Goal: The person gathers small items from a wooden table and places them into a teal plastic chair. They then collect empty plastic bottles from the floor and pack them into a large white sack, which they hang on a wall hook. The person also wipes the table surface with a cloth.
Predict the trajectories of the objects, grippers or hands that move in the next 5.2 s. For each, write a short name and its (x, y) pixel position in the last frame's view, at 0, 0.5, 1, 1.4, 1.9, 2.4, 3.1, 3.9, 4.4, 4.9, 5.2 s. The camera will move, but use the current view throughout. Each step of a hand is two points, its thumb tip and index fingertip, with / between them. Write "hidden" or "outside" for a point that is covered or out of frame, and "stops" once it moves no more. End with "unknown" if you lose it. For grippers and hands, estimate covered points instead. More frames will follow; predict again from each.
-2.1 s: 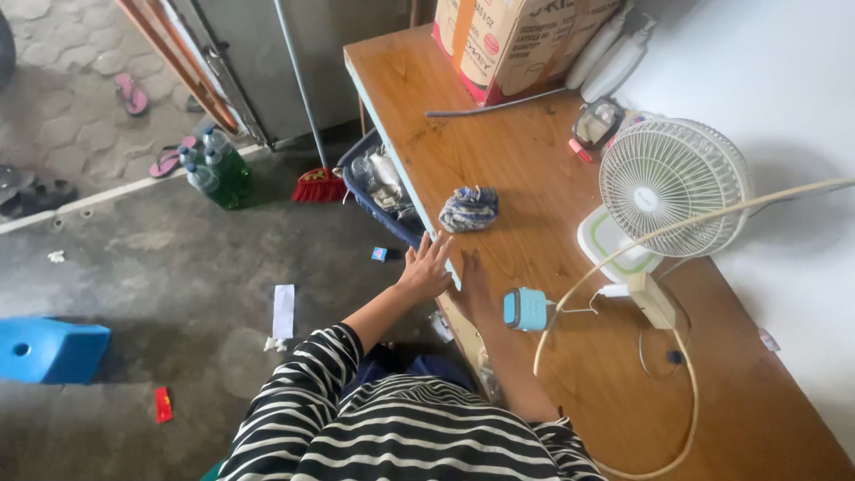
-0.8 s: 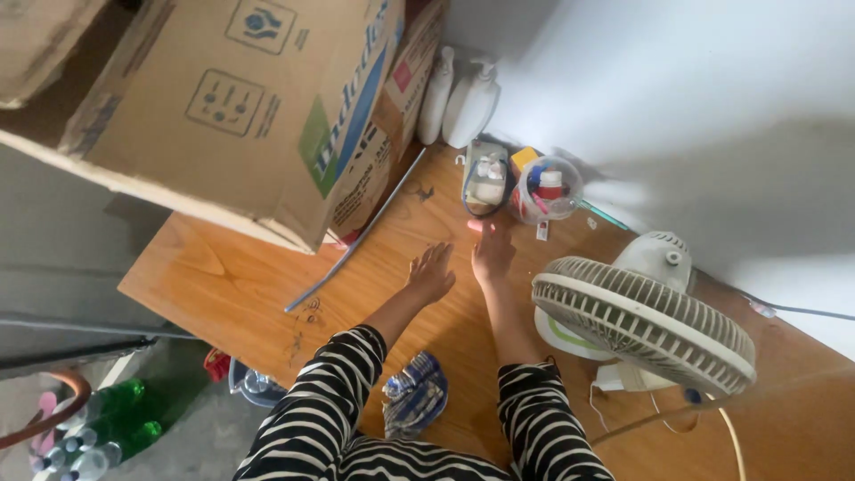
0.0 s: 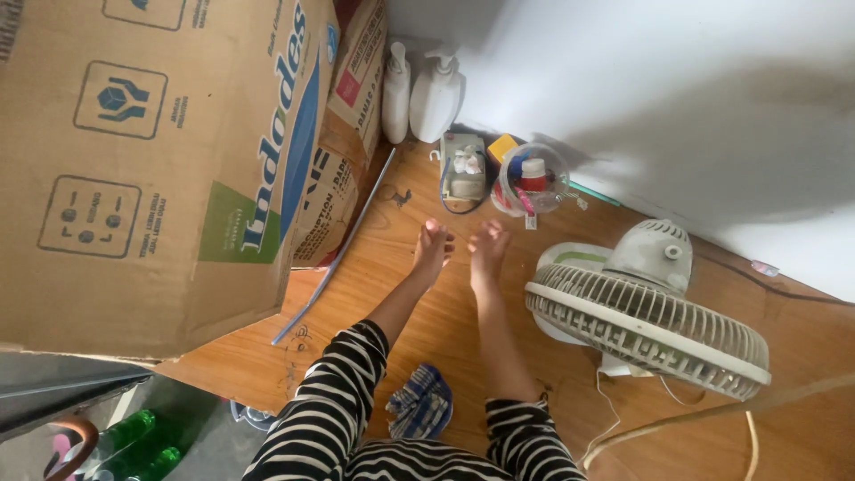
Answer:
clear plastic tub of small items: (532, 179) (535, 181) (503, 215) (461, 253) (455, 274) (469, 252) (457, 251) (427, 300) (412, 317) (412, 308) (413, 318)
left hand: (444, 226)/(443, 230) (484, 193)/(477, 198) (500, 177)/(484, 182) (459, 223)/(442, 228) (439, 247)/(429, 252) (472, 219)/(459, 220) (440, 235)/(423, 247) (406, 292)/(394, 299) (392, 332)/(389, 344) (374, 306)/(371, 300) (378, 318)/(377, 319)
right hand: (482, 230)/(492, 222) (557, 210)/(543, 207) (521, 251)/(521, 245) (484, 272)/(488, 265) (518, 238)/(521, 247) (516, 225)/(528, 219) (507, 235)/(508, 229) (430, 319)/(431, 318) (420, 373)/(426, 369) (439, 338)/(467, 333) (443, 316)/(452, 312)

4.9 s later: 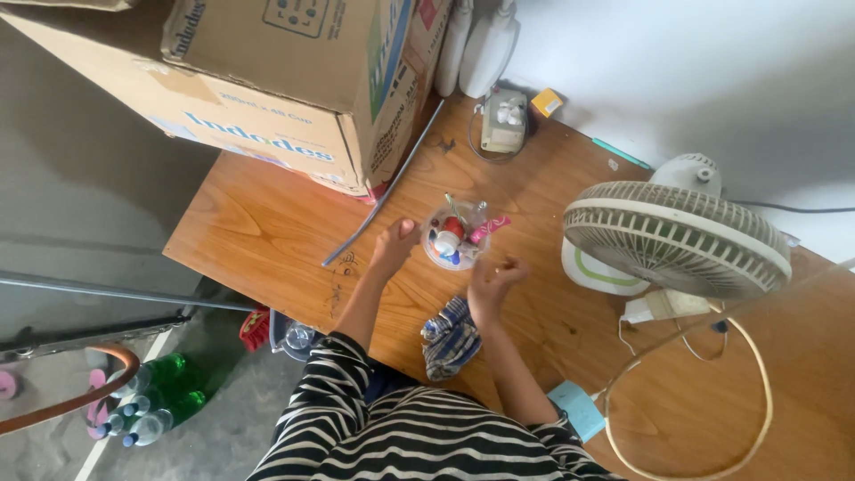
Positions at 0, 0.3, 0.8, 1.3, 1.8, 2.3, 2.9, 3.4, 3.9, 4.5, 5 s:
clear plastic tub of small items: (456, 237) (457, 243) (489, 339) outside outside outside outside outside outside stops
left hand: (421, 233)/(418, 230) (425, 240)/(423, 244) (464, 322)/(449, 327) outside outside outside outside outside outside outside outside
right hand: (481, 259)/(508, 255) (484, 244)/(491, 243) (515, 363)/(527, 362) outside outside outside outside outside outside outside outside

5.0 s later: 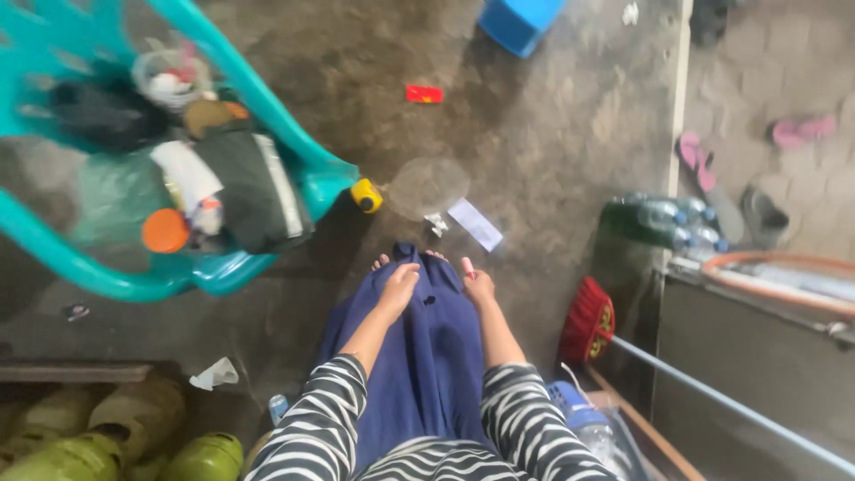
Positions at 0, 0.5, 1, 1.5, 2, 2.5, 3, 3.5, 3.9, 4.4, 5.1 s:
small red and white packet: (469, 269) (491, 256) (494, 249) (488, 225) (488, 225) (488, 225) hidden hidden hidden hidden hidden
left hand: (418, 274)/(420, 266) (509, 257)/(507, 250) (490, 255)/(488, 251) (515, 263)/(512, 261) (642, 327)/(618, 325) outside outside outside outside outside outside
right hand: (464, 277)/(468, 271) (500, 253)/(503, 254) (505, 249)/(509, 250) (515, 273)/(516, 273) (638, 341)/(624, 318) outside outside outside outside outside outside

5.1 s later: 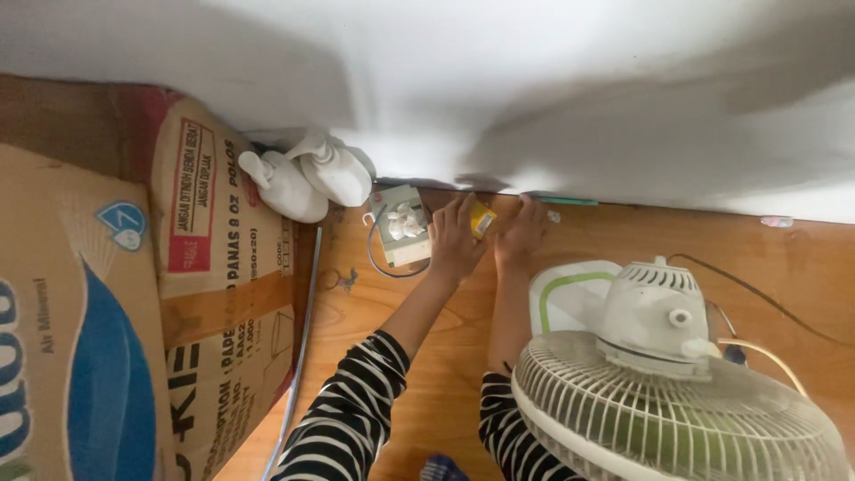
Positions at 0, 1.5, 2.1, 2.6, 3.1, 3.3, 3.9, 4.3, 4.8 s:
small yellow box: (481, 219) (357, 285) (388, 357) outside outside outside outside outside outside
grey power adapter with black cord: (402, 226) (406, 274) (426, 364) outside outside outside outside outside outside
teal pen: (566, 200) (468, 328) (493, 405) outside outside outside hidden hidden hidden
left hand: (490, 239)/(473, 194) (378, 295)/(337, 271) (408, 373)/(368, 344) outside outside outside outside outside outside
right hand: (489, 219)/(505, 205) (388, 306)/(430, 259) (412, 399)/(442, 350) outside outside outside outside outside outside

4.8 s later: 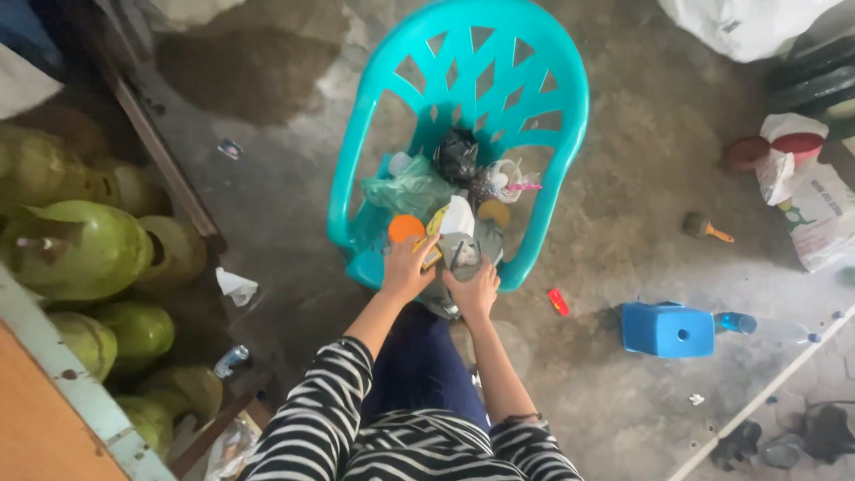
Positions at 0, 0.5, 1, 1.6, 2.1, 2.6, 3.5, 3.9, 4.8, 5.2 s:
small yellow box: (430, 251) (447, 188) (450, 186) (450, 188) (453, 174) (454, 171) (454, 171) (454, 171) hidden hidden
grey power adapter with black cord: (464, 255) (470, 190) (475, 186) stops
teal pen: hidden hidden hidden (492, 217) (526, 177) hidden hidden hidden hidden hidden
left hand: (433, 267)/(439, 235) (449, 205)/(461, 175) (461, 198)/(458, 169) (458, 202)/(459, 177) (457, 197)/(466, 171) (478, 194)/(496, 161) (372, 194)/(359, 168) (208, 288)/(182, 266) outside outside
right hand: (442, 274)/(483, 256) (452, 214)/(487, 187) (458, 190)/(488, 191) (498, 206)/(510, 198) (542, 178)/(544, 180) (497, 178)/(514, 180) (366, 210)/(356, 193) (208, 247)/(195, 257) outside outside

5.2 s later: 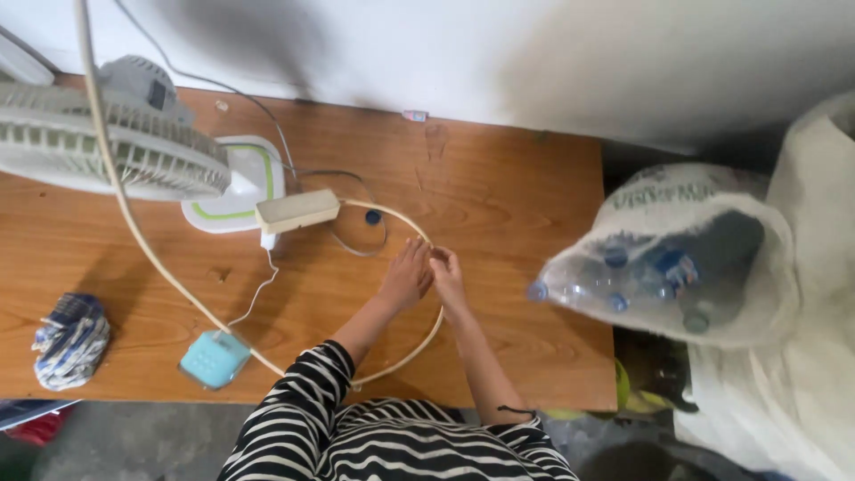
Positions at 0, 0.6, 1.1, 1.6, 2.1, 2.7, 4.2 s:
small white and lilac wrapper: (415, 115) (427, 117) (436, 120) (419, 170) (314, 291) outside outside
small dark green scrap: (540, 134) (541, 123) (542, 117) (431, 154) (308, 315) outside outside
left hand: (429, 274)/(427, 243) (439, 121)/(428, 102) (432, 130)/(427, 126) (413, 162)/(408, 171) (315, 289)/(302, 271) outside outside
right hand: (431, 259)/(436, 246) (496, 129)/(516, 120) (531, 133)/(542, 130) (430, 168)/(426, 160) (334, 292)/(333, 272) outside outside

